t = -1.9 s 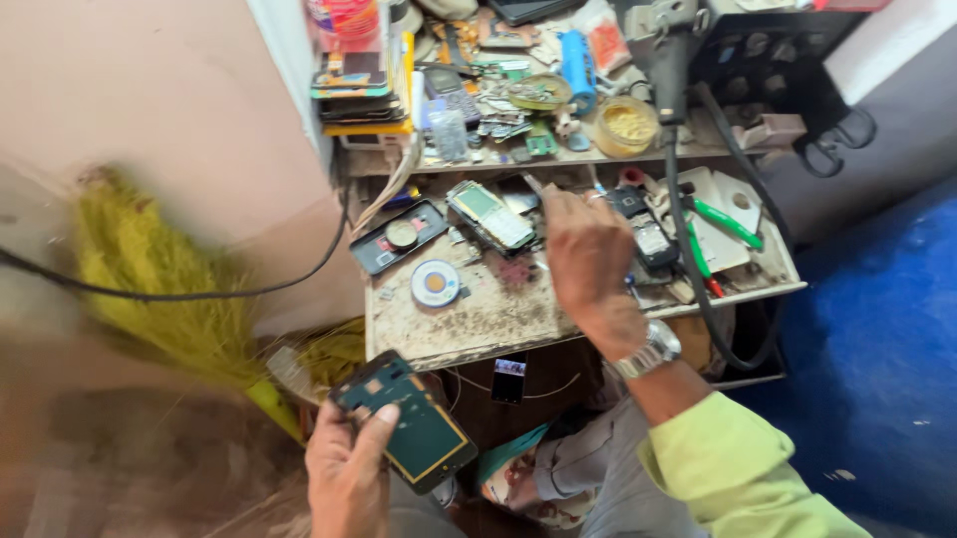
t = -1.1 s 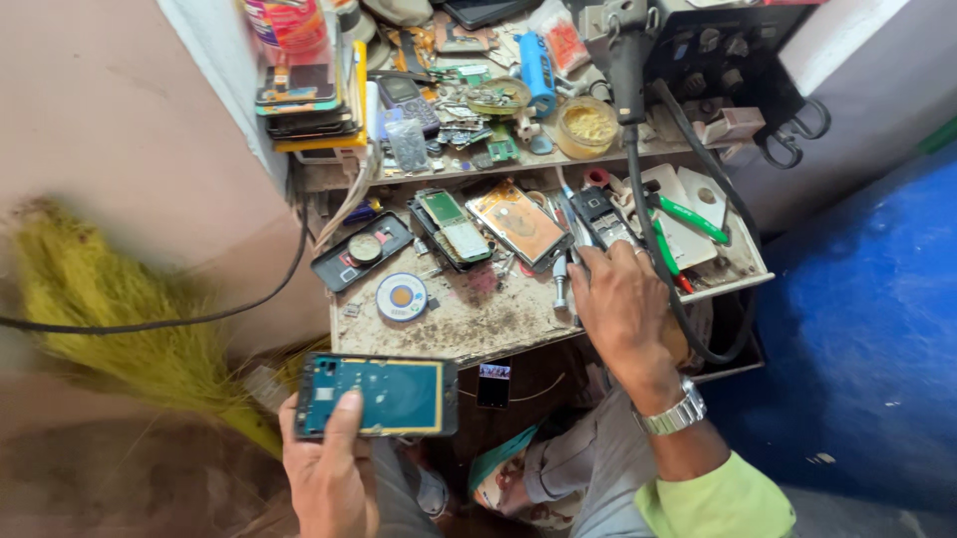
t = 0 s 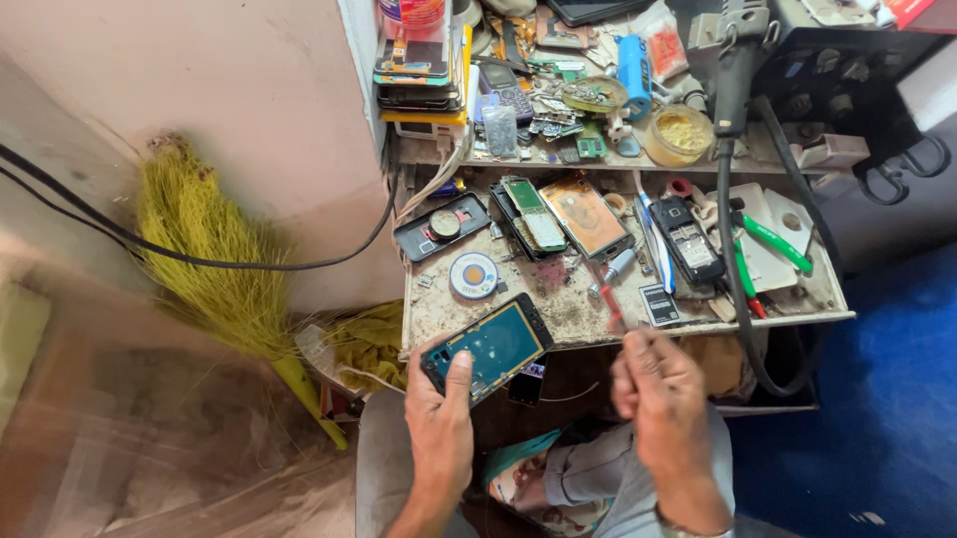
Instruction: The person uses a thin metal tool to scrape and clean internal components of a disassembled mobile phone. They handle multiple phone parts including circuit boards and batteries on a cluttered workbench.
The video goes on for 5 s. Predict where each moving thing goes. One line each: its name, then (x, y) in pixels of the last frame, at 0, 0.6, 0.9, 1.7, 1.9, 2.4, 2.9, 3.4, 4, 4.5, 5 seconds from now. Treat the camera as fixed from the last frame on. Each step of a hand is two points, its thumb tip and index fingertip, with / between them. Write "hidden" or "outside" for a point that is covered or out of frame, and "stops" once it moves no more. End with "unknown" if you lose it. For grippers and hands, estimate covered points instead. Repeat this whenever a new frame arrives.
disassembled black Samsung phone with teal inner plate: (486, 350) (490, 345) (519, 385) (504, 416) (503, 416) (507, 419) (495, 416) (475, 426) stops
thin metal utility knife with red slider: (612, 306) (596, 381) (598, 350) (556, 375) (556, 376) (560, 374) (566, 379) (541, 416) stops
left hand: (460, 355)/(452, 340) (473, 357)/(472, 343) (506, 402)/(509, 374) (513, 425)/(515, 398) (513, 425)/(515, 398) (514, 427)/(519, 397) (508, 413)/(487, 377) (474, 392)/(467, 369) stops
right hand: (629, 338)/(611, 325) (573, 406)/(577, 368) (552, 386)/(569, 351) (549, 406)/(533, 389) (548, 405)/(534, 389) (552, 410)/(541, 395) (533, 409)/(542, 380) (503, 445)/(514, 408) stops

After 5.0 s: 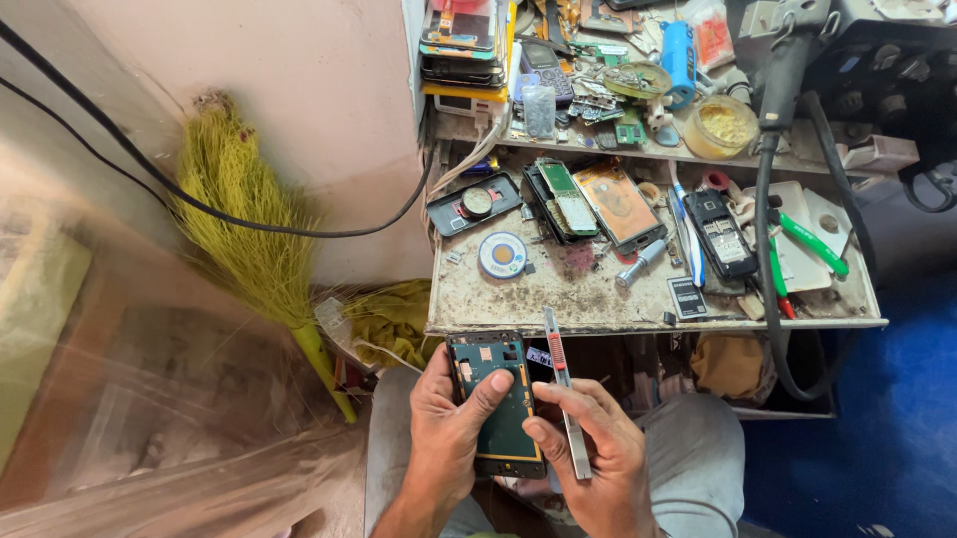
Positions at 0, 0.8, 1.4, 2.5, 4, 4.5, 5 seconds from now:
disassembled black Samsung phone with teal inner plate: (498, 403) (499, 402) (502, 397) (579, 355) (560, 369) (517, 369) (469, 353)
thin metal utility knife with red slider: (567, 395) (568, 392) (571, 388) (625, 383) (628, 365) (626, 373) (562, 475)
left hand: (504, 374)/(492, 349) (506, 372)/(494, 348) (509, 369)/(497, 345) (566, 368)/(543, 332) (539, 366)/(527, 318) (489, 337)/(514, 304) (432, 327)/(509, 292)
right hand: (527, 425)/(539, 386) (530, 423)/(541, 387) (531, 418)/(542, 384) (602, 369)/(602, 334) (590, 380)/(604, 359) (599, 394)/(593, 371) (551, 486)/(547, 455)

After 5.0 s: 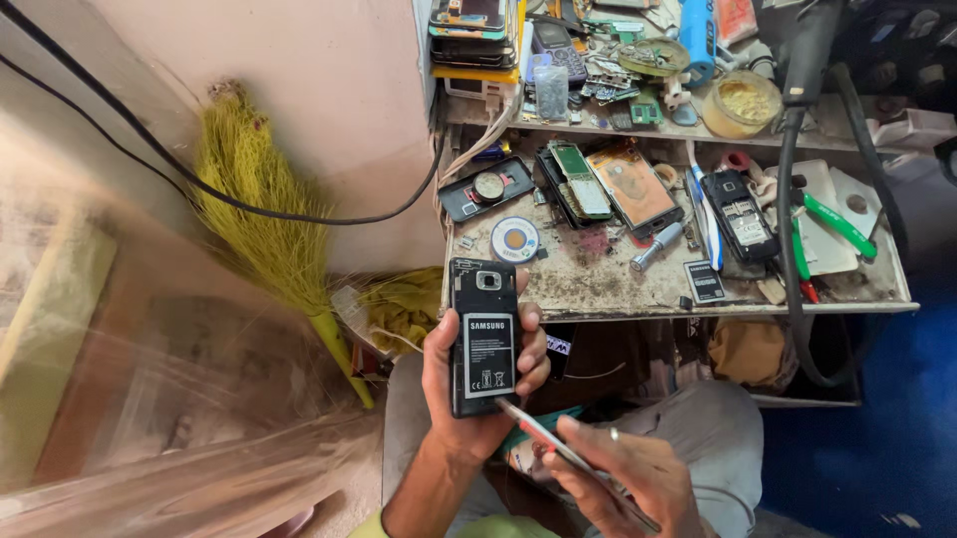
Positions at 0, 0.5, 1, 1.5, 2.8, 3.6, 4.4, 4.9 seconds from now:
disassembled black Samsung phone with teal inner plate: (483, 338) (485, 334) (511, 358) (522, 364) (556, 316) (550, 309) (554, 313) (561, 312)
thin metal utility knife with red slider: (576, 460) (536, 426) (577, 404) (578, 400) (635, 346) (626, 334) (642, 324) (630, 329)
left hand: (446, 311)/(523, 277) (454, 311)/(518, 285) (478, 337)/(538, 304) (475, 342)/(551, 342) (568, 353)/(560, 320) (528, 313)/(533, 299) (528, 321)/(521, 297) (536, 319)/(529, 298)
right hand: (565, 471)/(561, 440) (564, 463)/(554, 437) (537, 440)/(555, 407) (545, 419)/(552, 397) (605, 363)/(608, 327) (618, 335)/(616, 297) (619, 302)/(619, 280) (613, 306)/(615, 285)

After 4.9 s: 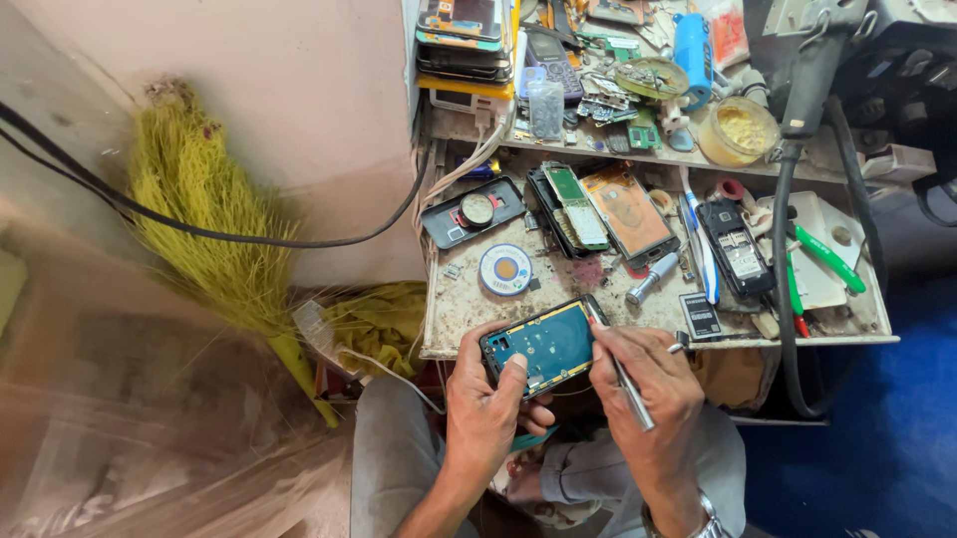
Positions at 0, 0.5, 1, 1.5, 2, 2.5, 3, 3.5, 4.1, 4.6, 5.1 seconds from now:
disassembled black Samsung phone with teal inner plate: (544, 347) (544, 347) (553, 363) (552, 363) (552, 363) (552, 365) (547, 363) (542, 360) stops
thin metal utility knife with red slider: (622, 374) (613, 375) (655, 365) (637, 361) (626, 364) (632, 359) (636, 361) (632, 361) (632, 360) (622, 368) (610, 387)
left hand: (518, 356)/(508, 330) (519, 358)/(509, 331) (536, 375)/(516, 351) (537, 370)/(531, 340) (539, 369)/(533, 340) (537, 369)/(532, 338) (533, 369)/(528, 337) (529, 366)/(526, 334) stops
right hand: (603, 347)/(605, 325) (593, 349)/(594, 329) (625, 336)/(629, 319) (605, 330)/(608, 311) (601, 337)/(601, 314) (604, 335)/(604, 316) (602, 338)/(601, 321) (596, 340)/(595, 322) (599, 336)/(597, 320) (586, 351)/(583, 331) (567, 361)/(565, 345)

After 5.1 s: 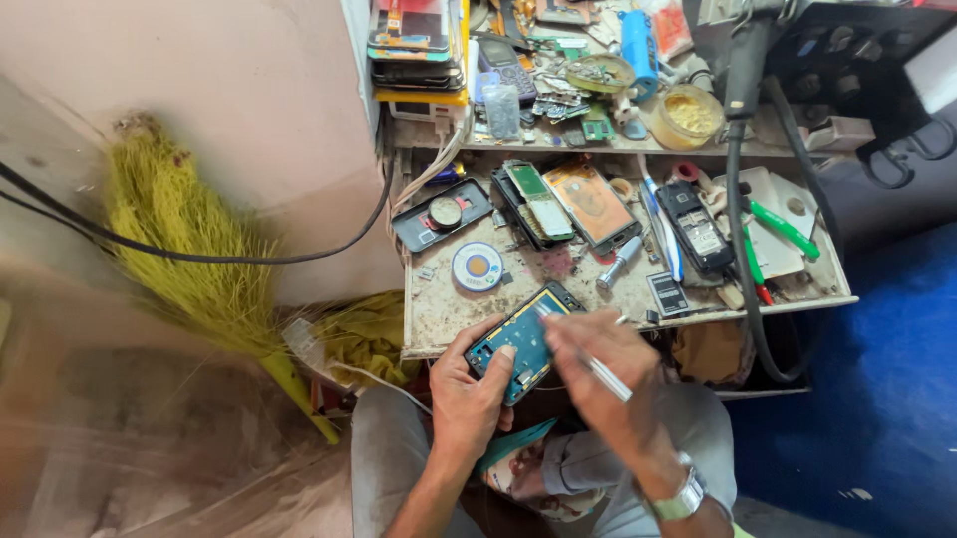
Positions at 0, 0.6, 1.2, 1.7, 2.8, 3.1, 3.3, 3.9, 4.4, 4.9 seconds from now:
thin metal utility knife with red slider: (588, 359) (573, 364) (572, 372) (570, 367) (585, 352) (586, 347) (538, 390) (530, 396) (534, 396) (544, 386)
left hand: (510, 350)/(506, 322) (512, 352)/(506, 322) (517, 352)/(507, 320) (517, 350)/(507, 318) (511, 353)/(499, 322) (500, 371)/(465, 329) (498, 367)/(472, 329) stops
right hand: (547, 339)/(544, 324) (541, 347)/(535, 328) (535, 351)/(530, 332) (538, 350)/(534, 332) (555, 329)/(550, 314) (557, 323)/(556, 307) (514, 358)/(511, 343) (503, 371)/(498, 353) (506, 365)/(500, 347) (511, 364)/(507, 345)

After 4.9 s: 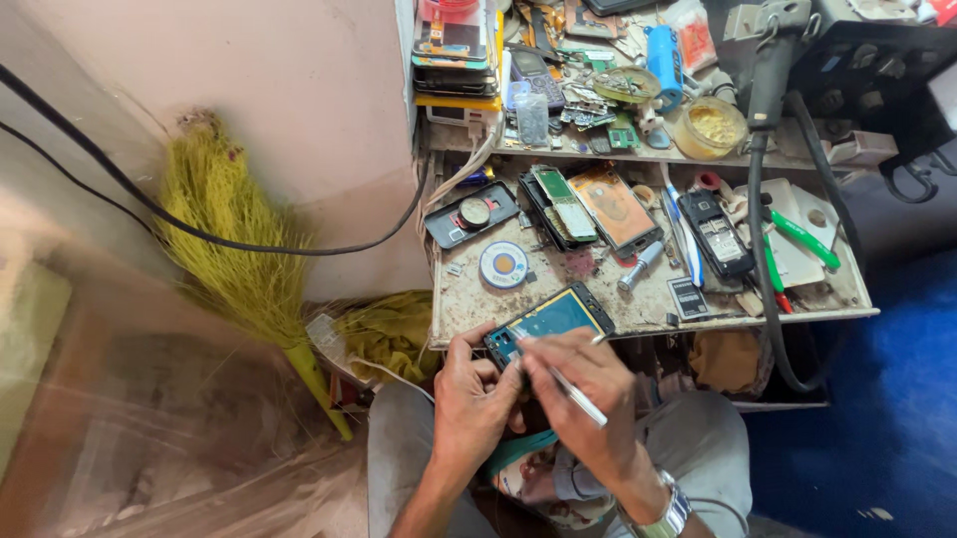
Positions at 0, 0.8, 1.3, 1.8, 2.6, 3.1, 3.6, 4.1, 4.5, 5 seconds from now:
disassembled black Samsung phone with teal inner plate: (549, 332) (542, 330) (543, 327) (538, 334) (540, 331) (547, 330) (572, 361) (572, 356) (564, 364) (534, 391)
thin metal utility knife with red slider: (561, 380) (561, 372) (547, 380) (619, 335) (586, 361) (565, 367) (634, 349) (636, 345) (610, 339) (651, 406)
left hand: (517, 366)/(493, 330) (511, 362)/(487, 327) (511, 364)/(489, 325) (513, 362)/(488, 326) (514, 361)/(491, 325) (513, 360)/(496, 321) (542, 337)/(539, 285) (546, 324)/(538, 329) (550, 343)/(556, 357) (505, 350)/(520, 365)
right hand: (530, 357)/(526, 339) (528, 352)/(524, 335) (518, 360)/(514, 341) (588, 313)/(584, 298) (558, 336)/(554, 318) (534, 350)/(527, 333) (605, 322)/(607, 300) (608, 317)/(613, 294) (589, 319)/(590, 302) (642, 411)/(629, 376)

